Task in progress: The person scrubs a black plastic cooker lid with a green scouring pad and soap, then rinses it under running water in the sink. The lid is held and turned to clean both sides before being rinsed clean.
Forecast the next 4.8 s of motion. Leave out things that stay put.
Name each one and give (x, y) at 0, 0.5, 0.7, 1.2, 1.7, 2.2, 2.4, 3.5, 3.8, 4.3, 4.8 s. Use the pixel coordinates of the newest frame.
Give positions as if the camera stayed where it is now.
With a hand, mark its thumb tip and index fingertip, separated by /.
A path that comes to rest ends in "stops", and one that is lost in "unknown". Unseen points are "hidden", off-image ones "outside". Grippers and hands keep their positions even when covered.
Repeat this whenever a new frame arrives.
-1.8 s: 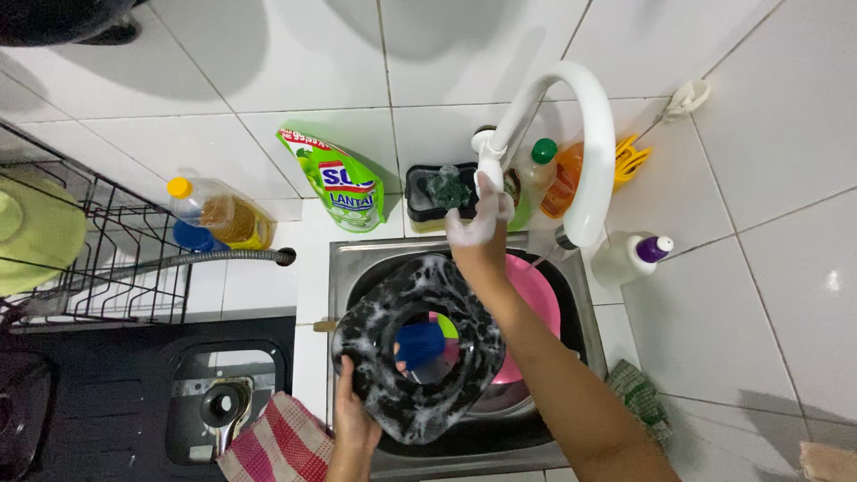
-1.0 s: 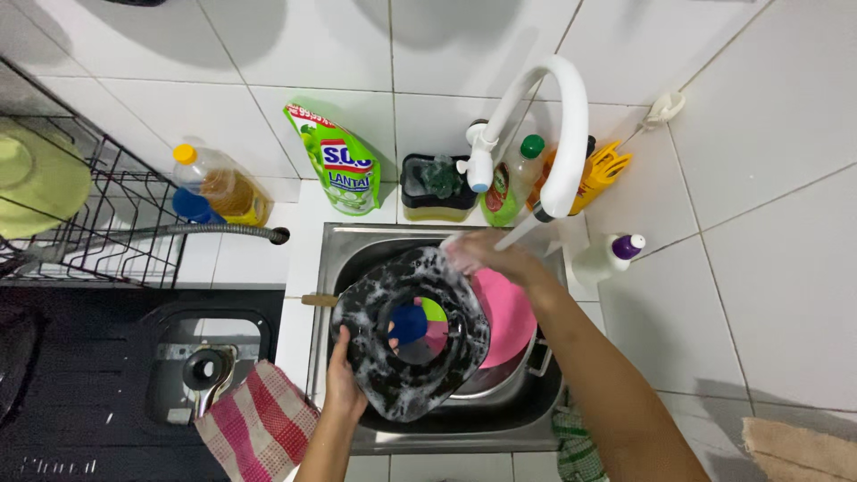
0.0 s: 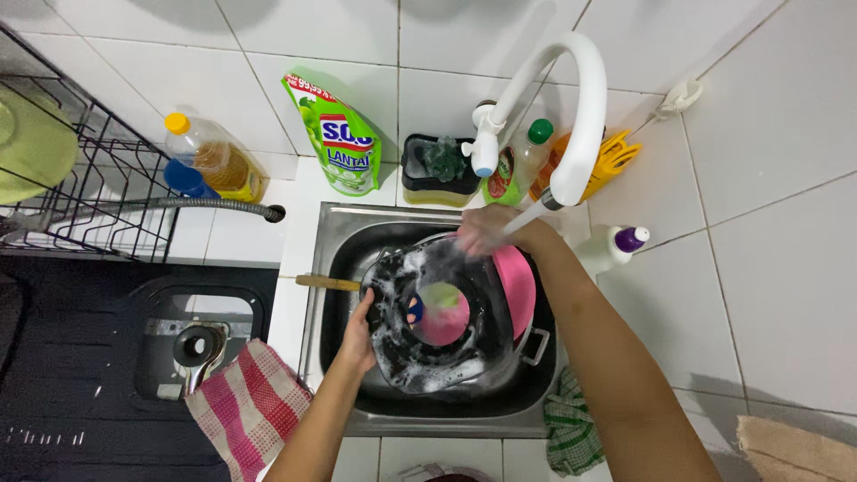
black cooker lid with central hole: (439, 315) (456, 318) (464, 319) (477, 323) (481, 320) (475, 309) (473, 308) (467, 303) (466, 298) (479, 322) (508, 305)
left hand: (370, 290)/(404, 290) (391, 287)/(428, 297) (397, 285)/(432, 289) (411, 281)/(447, 290) (415, 275)/(453, 289) (405, 273)/(441, 283) (404, 273)/(440, 285) (396, 273)/(432, 278) (392, 274)/(429, 276) (475, 381)/(476, 329) (466, 359)/(454, 308)
right hand: (466, 246)/(472, 247) (474, 259)/(474, 242) (465, 252)/(466, 248) (458, 227)/(452, 250) (440, 235)/(438, 255) (468, 163)/(496, 174) (470, 156)/(493, 167) (461, 235)/(466, 256) (463, 245)/(463, 263) (531, 284)/(517, 286) (569, 310)/(570, 290)

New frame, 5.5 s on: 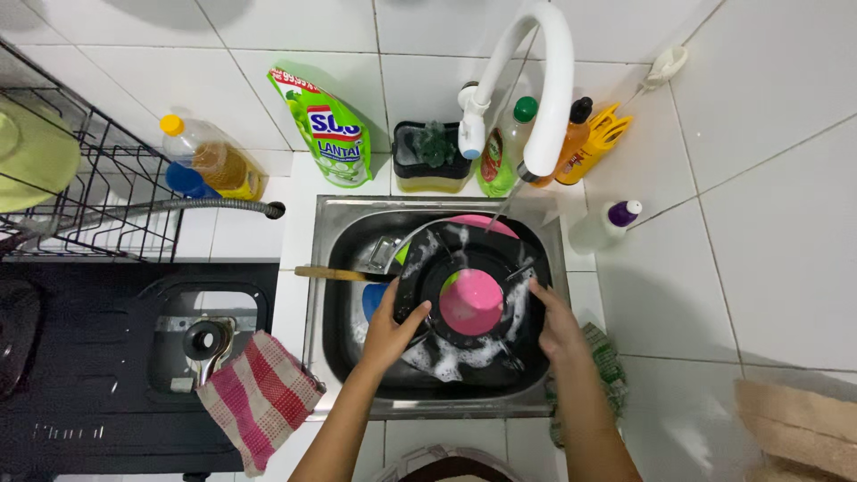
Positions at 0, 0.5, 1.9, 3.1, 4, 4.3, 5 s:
black cooker lid with central hole: (470, 301) (516, 302) (501, 288) (424, 277) (447, 267) (448, 266) (438, 266)
left hand: (428, 305)/(398, 277) (464, 304)/(448, 279) (450, 296)/(445, 280) (381, 300)/(382, 311) (405, 288)/(404, 293) (410, 291)/(408, 294) (395, 297)/(399, 298)
right hand: (531, 280)/(518, 278) (588, 286)/(576, 280) (583, 280)/(573, 271) (471, 244)/(474, 223) (489, 234)/(490, 221) (488, 234)/(489, 222) (485, 230)/(477, 208)

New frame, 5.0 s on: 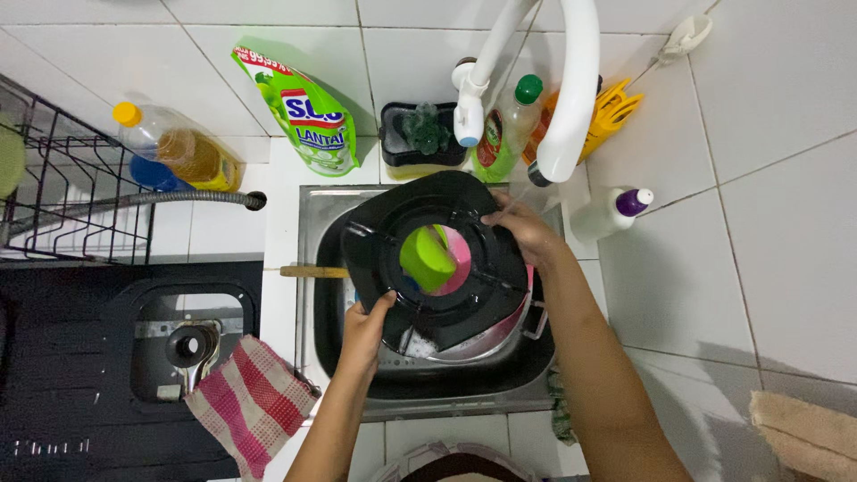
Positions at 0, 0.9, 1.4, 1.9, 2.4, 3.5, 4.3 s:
black cooker lid with central hole: (435, 260) (398, 274) (404, 269) (406, 243) (420, 231) (531, 193) (563, 175)
left hand: (391, 294)/(395, 294) (377, 318)/(378, 332) (402, 305)/(407, 312) (364, 301)/(378, 298) (392, 291)/(388, 275) (472, 241)/(476, 228) (468, 222)/(496, 225)
right hand: (485, 220)/(475, 196) (451, 247)/(437, 229) (440, 241)/(415, 232) (457, 219)/(450, 186) (477, 219)/(481, 177) (597, 214)/(613, 195) (633, 203)/(644, 185)

